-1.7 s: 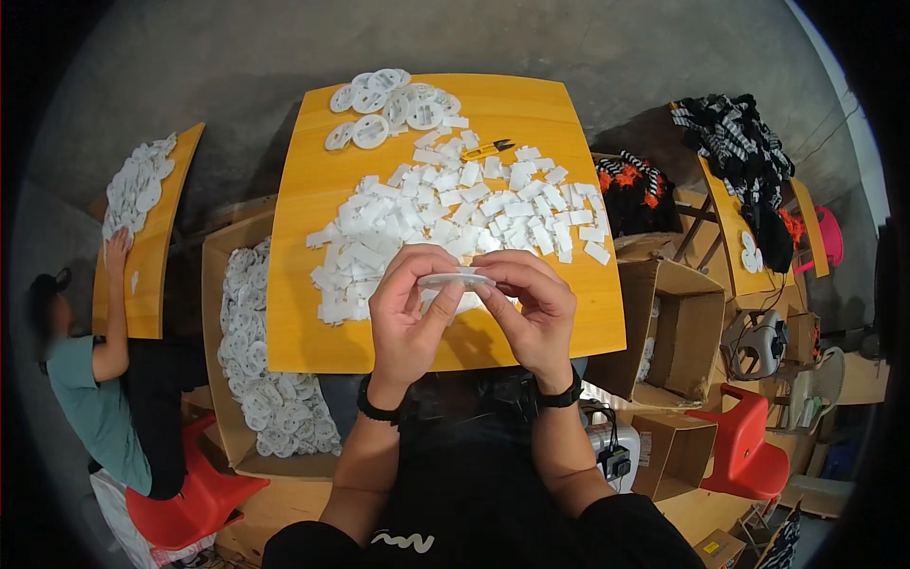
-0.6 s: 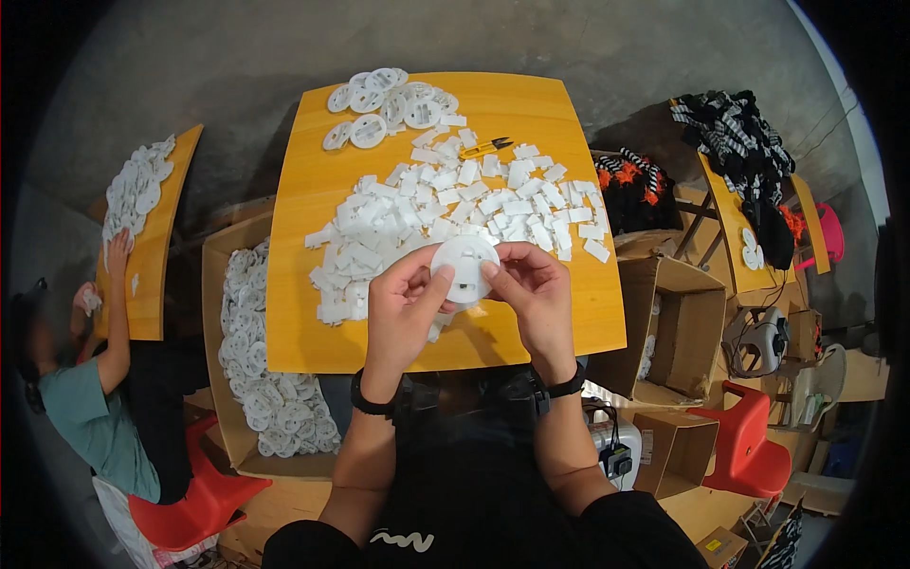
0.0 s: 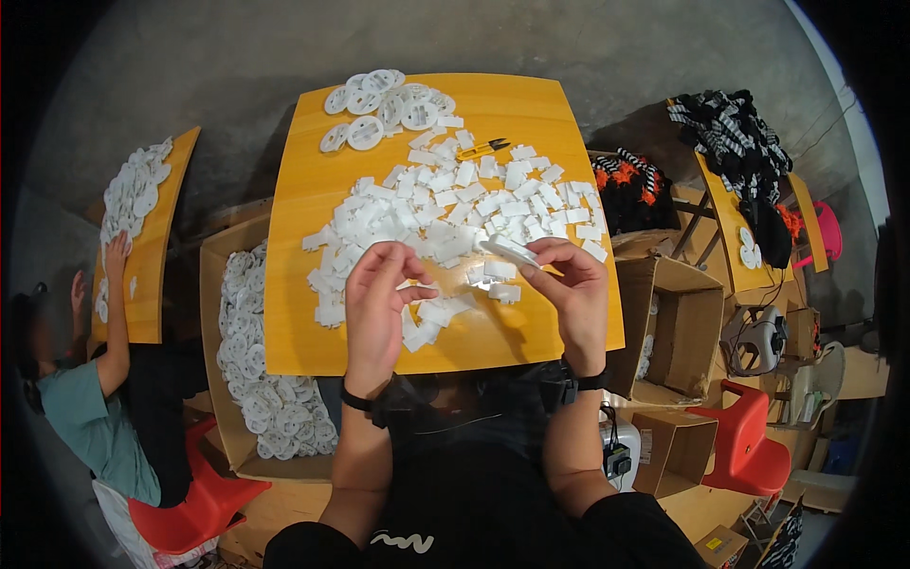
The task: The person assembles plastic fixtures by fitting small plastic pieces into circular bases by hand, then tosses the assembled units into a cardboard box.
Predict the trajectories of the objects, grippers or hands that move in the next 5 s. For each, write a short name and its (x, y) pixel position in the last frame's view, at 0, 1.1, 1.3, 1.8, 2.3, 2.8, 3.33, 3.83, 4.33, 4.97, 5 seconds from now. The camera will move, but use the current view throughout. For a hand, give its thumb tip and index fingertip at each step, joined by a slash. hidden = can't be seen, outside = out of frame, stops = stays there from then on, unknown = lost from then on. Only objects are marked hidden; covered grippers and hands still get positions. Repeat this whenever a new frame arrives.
white round plastic base: (509, 252) (688, 315) (669, 316) hidden hidden hidden hidden hidden hidden hidden hidden
white round plastic base: (334, 138) (334, 138) (334, 138) (334, 138) (333, 139) (323, 145) (408, 238) (434, 243) (431, 250) (436, 256) (436, 256)
small white rectangular plastic cover: hidden hidden hidden hidden hidden (469, 223) (494, 225) (488, 250) (492, 257) (480, 263) (480, 263)
left hand: (398, 252)/(413, 249) (339, 252)/(348, 245) (333, 252)/(342, 245) (321, 215)/(332, 214) (331, 143)/(317, 151) (314, 154)/(319, 152) (394, 249)/(407, 232) (426, 253)/(429, 250) (420, 249)/(421, 216) (448, 268)/(450, 259) (449, 268)/(449, 259)
right hand: (523, 274)/(531, 265) (697, 325)/(701, 324) (695, 314)/(699, 316) (468, 274)/(470, 252) (439, 262)/(446, 253) (478, 213)/(466, 215) (489, 238)/(486, 234) (491, 256)/(483, 232) (481, 266)/(486, 244) (481, 267)/(482, 252) (480, 267)/(482, 253)

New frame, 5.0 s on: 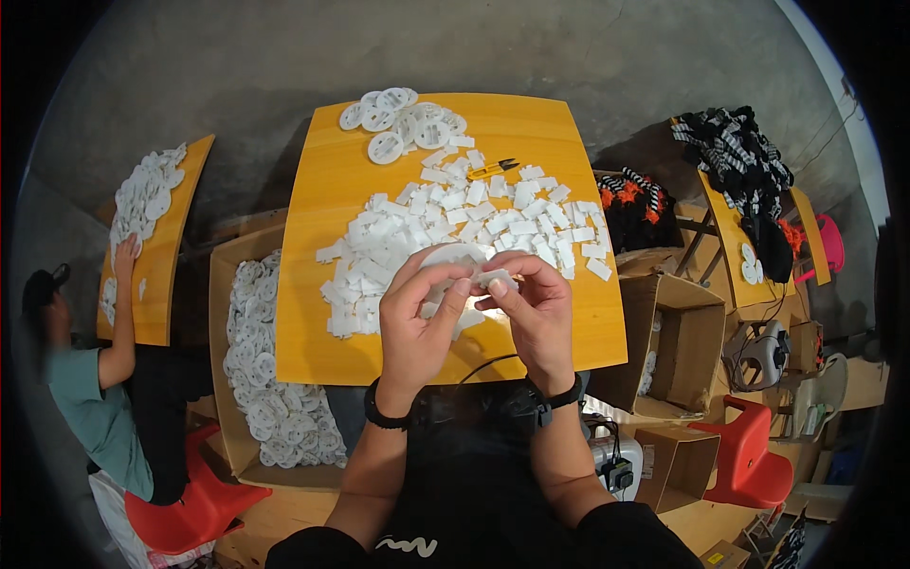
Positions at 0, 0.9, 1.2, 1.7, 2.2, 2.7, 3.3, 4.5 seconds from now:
white round plastic base: (455, 270) (457, 279) (459, 275) (449, 278) (456, 284) (464, 280) (484, 278) (487, 284)
small white rectangular plastic cover: (493, 279) (495, 276) (486, 285) (476, 300) (478, 322) (483, 315) (483, 289) (490, 296)
left hand: (464, 282)/(464, 274) (473, 291)/(471, 280) (474, 286)/(477, 260) (471, 299)/(466, 279) (471, 307)/(465, 302) (477, 288)/(469, 280) (482, 299)/(494, 267) (484, 302)/(497, 274)
right hand: (493, 282)/(495, 269) (494, 286)/(494, 267) (497, 279)/(497, 274) (490, 289)/(479, 289) (491, 306)/(483, 314) (493, 286)/(482, 300) (505, 285)/(496, 285) (503, 297)/(511, 287)

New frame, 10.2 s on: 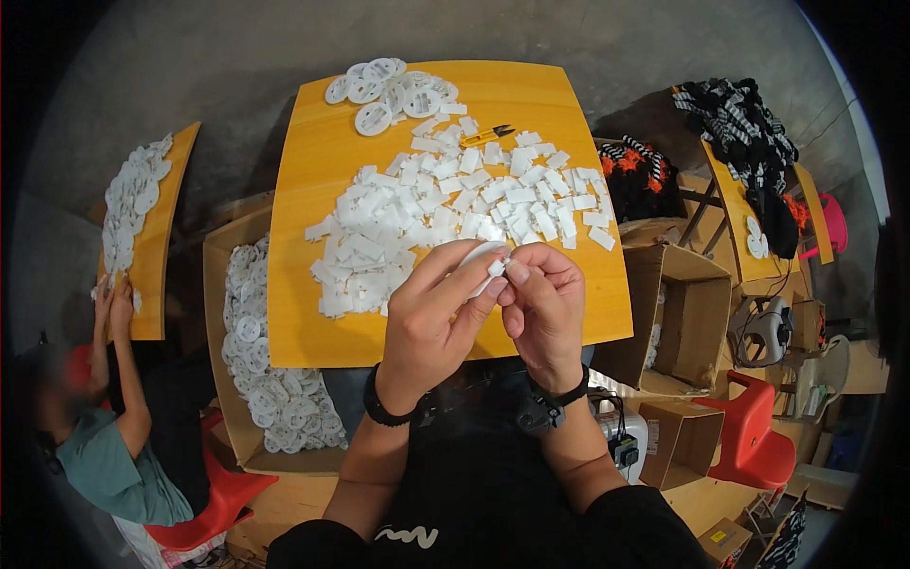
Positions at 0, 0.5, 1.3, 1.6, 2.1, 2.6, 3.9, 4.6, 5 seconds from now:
white round plastic base: (481, 265) (479, 266) (485, 266) (487, 269) (477, 274) (471, 262) (472, 238) stops
small white rectangular plastic cover: (492, 272) (485, 273) (489, 276) (493, 279) (489, 270) (498, 255) (488, 240) (478, 239) (475, 239)
left hand: (495, 280)/(501, 251) (486, 278)/(494, 252) (485, 281)/(493, 254) (485, 285)/(498, 258) (485, 282)/(489, 249) (466, 273)/(466, 224) (454, 257)/(440, 227) (457, 254)/(449, 239) (460, 258)/(448, 236)
right hand: (516, 266)/(505, 262) (505, 269)/(502, 269) (504, 277)/(501, 271) (503, 280)/(505, 273) (498, 282)/(510, 255) (514, 268)/(521, 256) (506, 267)/(513, 237) (497, 267)/(505, 242) (497, 266)/(502, 240)

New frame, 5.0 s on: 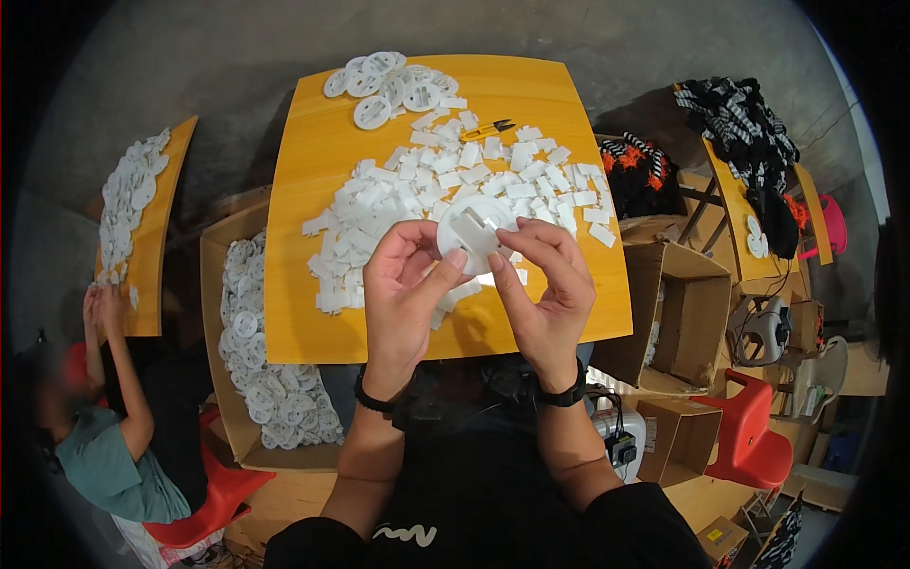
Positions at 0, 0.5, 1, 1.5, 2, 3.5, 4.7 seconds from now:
white round plastic base: (475, 235) (474, 241) (470, 262) (463, 267) (474, 269) (479, 262) hidden
small white rectangular plastic cover: (475, 235) (474, 241) (470, 261) (463, 265) (474, 269) (479, 258) hidden
left hand: (460, 254)/(448, 231) (463, 253)/(449, 222) (475, 262)/(470, 244) (467, 265)/(462, 247) (477, 274)/(471, 258) (464, 267)/(460, 241) outside
right hand: (497, 262)/(503, 236) (496, 263)/(501, 234) (493, 275)/(506, 225) (488, 280)/(492, 246) (490, 281)/(492, 256) (506, 265)/(507, 246) (582, 251)/(589, 243)

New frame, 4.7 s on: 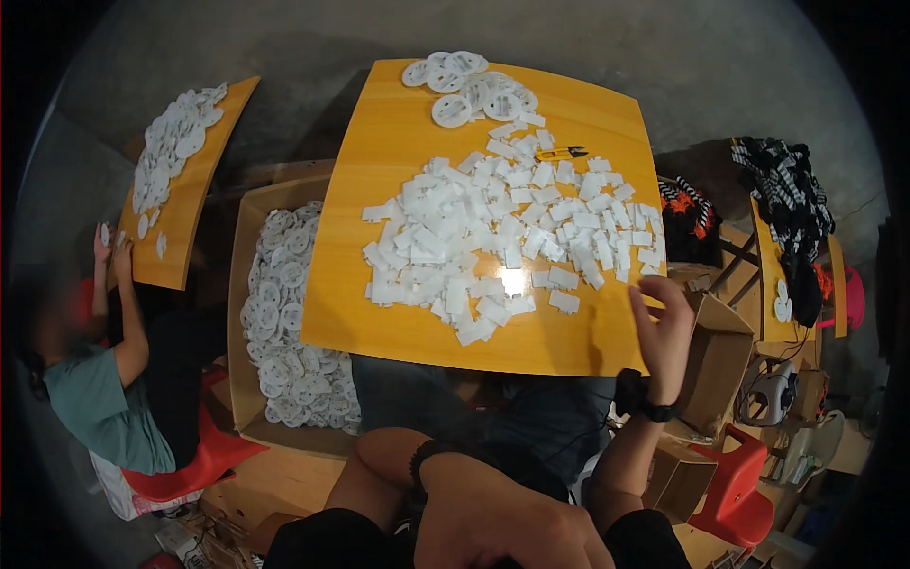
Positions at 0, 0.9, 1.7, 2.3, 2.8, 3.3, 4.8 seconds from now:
white round plastic base: (452, 110) (451, 109) (446, 117) (458, 159) (442, 227) (418, 234) (482, 260)
small white rectangular plastic cover: hidden hidden hidden hidden hidden (485, 186) (528, 256)
right hand: (636, 290)/(643, 283) (450, 111)/(445, 94) (452, 133)/(447, 129) (460, 161)/(455, 143) (480, 192)/(480, 177) (479, 194)/(472, 186) (533, 273)/(542, 252)

